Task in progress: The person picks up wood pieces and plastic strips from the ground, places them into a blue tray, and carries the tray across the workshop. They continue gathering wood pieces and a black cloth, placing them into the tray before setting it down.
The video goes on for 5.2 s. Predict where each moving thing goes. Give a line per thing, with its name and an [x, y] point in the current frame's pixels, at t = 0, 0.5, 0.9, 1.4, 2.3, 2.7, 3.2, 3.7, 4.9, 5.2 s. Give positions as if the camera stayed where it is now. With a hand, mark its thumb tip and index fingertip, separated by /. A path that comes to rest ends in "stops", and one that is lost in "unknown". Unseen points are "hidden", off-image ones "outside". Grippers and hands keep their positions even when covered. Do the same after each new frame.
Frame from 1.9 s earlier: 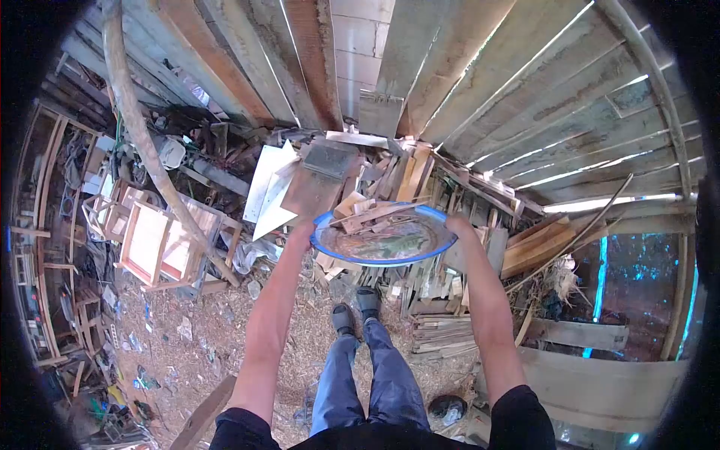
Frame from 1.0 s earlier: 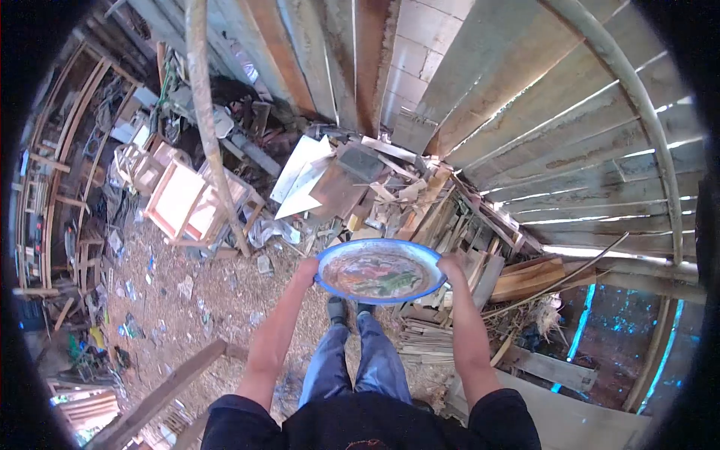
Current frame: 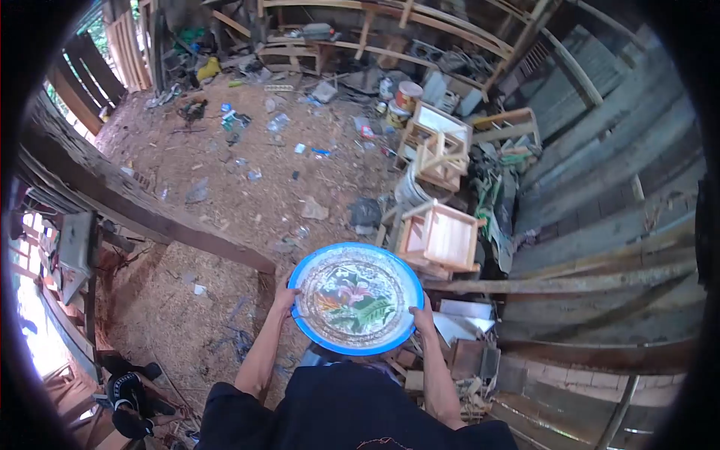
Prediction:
round blue-rimmed tray: [356, 299] [318, 207] [284, 131] [242, 112] [176, 87] [159, 76] [145, 81] [127, 83] [113, 82] [109, 83]
left hand: [302, 291]/[297, 270] [269, 221]/[261, 206] [243, 158]/[233, 152] [217, 144]/[208, 146] [161, 115]/[155, 119] [144, 99]/[139, 105] [131, 104]/[128, 106] [114, 99]/[114, 99] [104, 93]/[105, 94] [101, 91]/[102, 91]
right hand: [412, 309]/[421, 291] [375, 205]/[376, 190] [330, 119]/[328, 110] [276, 94]/[274, 87] [200, 74]/[200, 71] [184, 67]/[184, 66] [166, 69]/[166, 67] [144, 70]/[149, 66] [124, 71]/[128, 69] [119, 77]/[123, 73]

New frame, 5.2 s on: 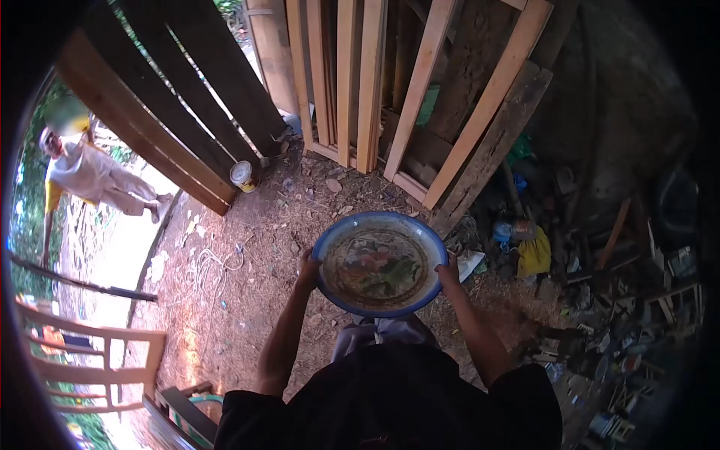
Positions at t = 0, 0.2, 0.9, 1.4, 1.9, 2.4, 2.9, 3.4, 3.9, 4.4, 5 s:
round blue-rimmed tray: [380, 264] [368, 251] [289, 197] [286, 206] [299, 199] [303, 199] [312, 210] stops
left hand: [321, 262]/[316, 247] [312, 239]/[309, 227] [257, 182]/[259, 175] [264, 188]/[269, 187] [280, 184]/[281, 184] [283, 201]/[286, 200] [247, 240]/[250, 243] [243, 220]/[244, 223] [290, 263]/[294, 268] [328, 270]/[331, 269] [402, 274]/[400, 272]
right hand: [438, 269]/[446, 252] [421, 257]/[431, 245] [321, 218]/[331, 212] [300, 232]/[306, 233] [307, 216]/[310, 216] [302, 244]/[309, 243] [237, 304]/[242, 306] [230, 315]/[236, 316] [225, 312]/[231, 317] [292, 362]/[299, 364] [385, 374]/[393, 375]

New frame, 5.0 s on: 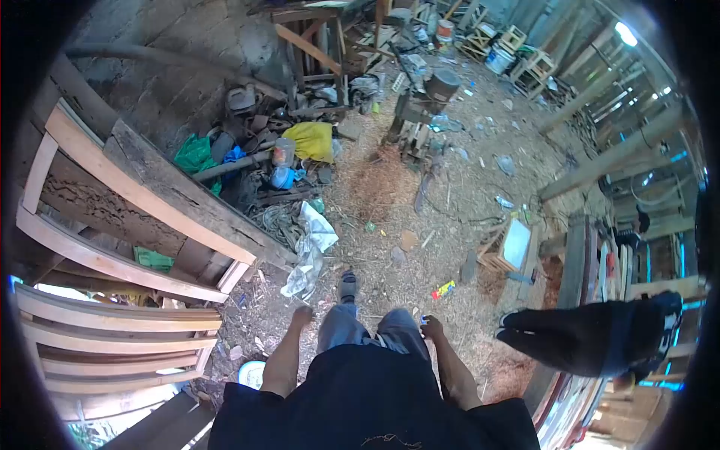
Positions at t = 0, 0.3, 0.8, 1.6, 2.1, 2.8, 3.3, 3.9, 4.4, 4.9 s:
flat orange wood square: [408, 240] [408, 240] [408, 240] [411, 239] [410, 232] [419, 229] [410, 231] [450, 222] [457, 208] [448, 207]
short pale wood strip: [428, 240] [428, 240] [428, 240] [431, 232] [429, 237] [417, 227] [407, 232] [448, 224] [454, 205] [445, 206]
small grey wood chip: hidden hidden hidden [424, 237] [424, 237] [424, 237] [425, 238] [448, 228] hidden hidden
left hand: [315, 313]/[313, 314] [336, 256]/[336, 253] [351, 281]/[350, 281] [411, 241]/[403, 234] [409, 231]/[404, 228] [418, 230]/[416, 230] [410, 231]/[406, 230] [451, 224]/[448, 222] [458, 205]/[455, 205] [450, 206]/[446, 205]
right hand: [422, 326]/[423, 316] [429, 280]/[429, 272] [432, 250]/[432, 246] [426, 241]/[429, 236] [428, 242]/[434, 240] [421, 235]/[423, 231] [428, 236]/[430, 234] [454, 226]/[455, 224] [467, 215]/[466, 212] [472, 226]/[478, 230]

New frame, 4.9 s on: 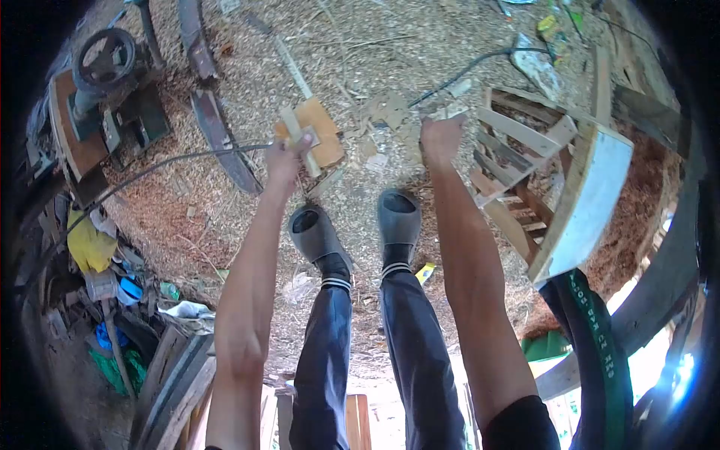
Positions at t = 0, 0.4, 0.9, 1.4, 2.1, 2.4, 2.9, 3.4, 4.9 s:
flat orange wood square: [313, 133] [298, 145] [249, 176] [241, 176] [247, 237] [261, 278] [251, 206] [238, 209] [209, 148]
short pale wood strip: [300, 142] [288, 157] [242, 187] [231, 172] [238, 241] [250, 288] [249, 219] [238, 223] [200, 166]
pale yellowish wood block: [449, 114] [442, 110] [367, 119] [259, 149] [301, 124] [331, 128] [254, 196] [232, 207] [197, 151]
dark reddish-brown flat strip: [223, 141] [223, 141] [223, 141] [226, 113] [241, 165] [234, 202] [239, 101] [223, 118] [187, 97]
long thin pale wood stick: [294, 67] [294, 67] [294, 67] [294, 67] [294, 67] [294, 67] [294, 67] [294, 67] [212, 31]
left hand: [310, 136]/[301, 130] [295, 151]/[289, 146] [244, 180]/[243, 175] [239, 180]/[230, 173] [244, 236]/[238, 227] [251, 283]/[249, 268] [248, 209]/[245, 192] [236, 213]/[231, 200] [204, 153]/[200, 150]
right hand: [432, 122]/[455, 121] [429, 113]/[453, 110] [371, 130]/[383, 120] [270, 153]/[275, 140] [308, 137]/[318, 129] [334, 141]/[341, 133] [283, 203]/[280, 174] [257, 205]/[258, 190] [197, 77]/[228, 54]

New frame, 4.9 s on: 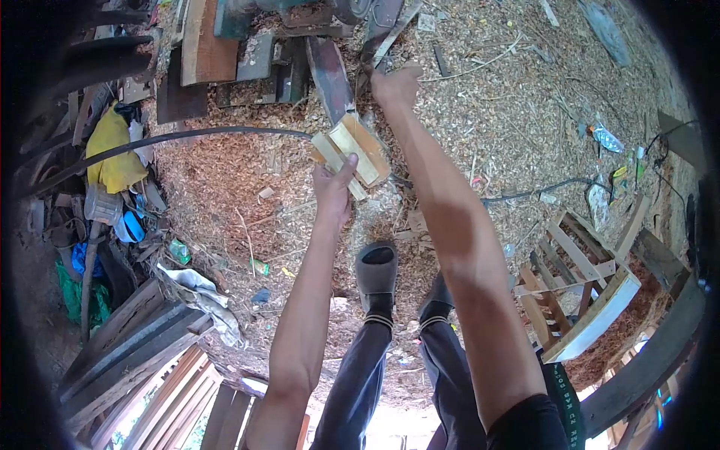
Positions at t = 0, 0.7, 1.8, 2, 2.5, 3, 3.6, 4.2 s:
flat orange wood square: [359, 154] [418, 216] outside outside outside outside outside [269, 403]
short pale wood strip: [339, 165] [396, 226] outside outside outside outside outside [271, 405]
pale yellowish wood block: [353, 152] [413, 214] outside outside outside outside outside [269, 403]
dark reddish-brown flat strip: [330, 78] [407, 132] outside outside outside outside [247, 444] [257, 396]
dark reddish-brown flat strip: [380, 29] [459, 136] hidden outside outside outside [231, 442] [257, 394]
long thin pale wood stick: [395, 34] [484, 168] hidden hidden outside outside outside [258, 399]
left hand: [356, 158]/[343, 147] [414, 218]/[403, 202] outside outside outside outside outside/[261, 449] [272, 406]/[270, 404]
right hand: [377, 74]/[414, 74] [477, 196]/[475, 189] unknown

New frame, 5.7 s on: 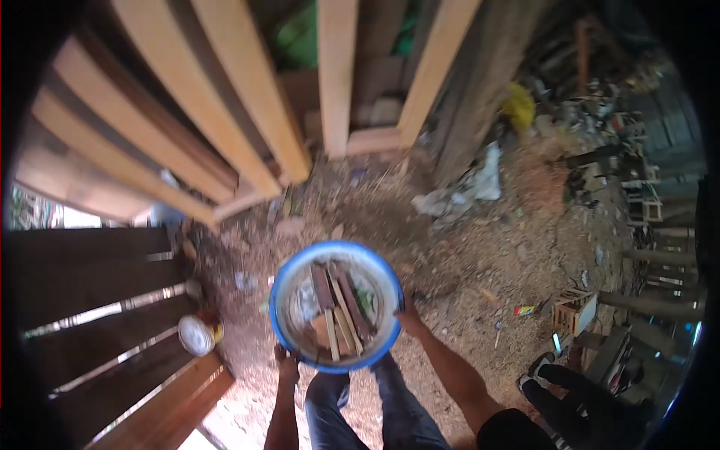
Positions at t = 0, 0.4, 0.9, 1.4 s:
round blue-rimmed tray: [336, 306] [391, 318] [479, 383] [571, 317]
flat orange wood square: [322, 331] [341, 340] [448, 385] [561, 313]
short pale wood strip: [332, 335] [353, 352] [447, 392] [558, 322]
pale yellowish wood block: [344, 328] [379, 352] [461, 403] [563, 333]
dark reddish-brown flat strip: [322, 288] [388, 284] [507, 362] [587, 298]
dark reddish-brown flat strip: [352, 301] [414, 331] [490, 400] [574, 335]
long thin pale wood stick: [345, 314] [394, 339] [475, 402] [569, 332]
left hand: [297, 353]/[288, 343] [292, 340]/[285, 315] [416, 359]/[432, 328] [557, 279]/[557, 258]
right hand: [393, 313]/[396, 293] [455, 375]/[472, 356] [490, 430]/[499, 424] [573, 366]/[570, 366]

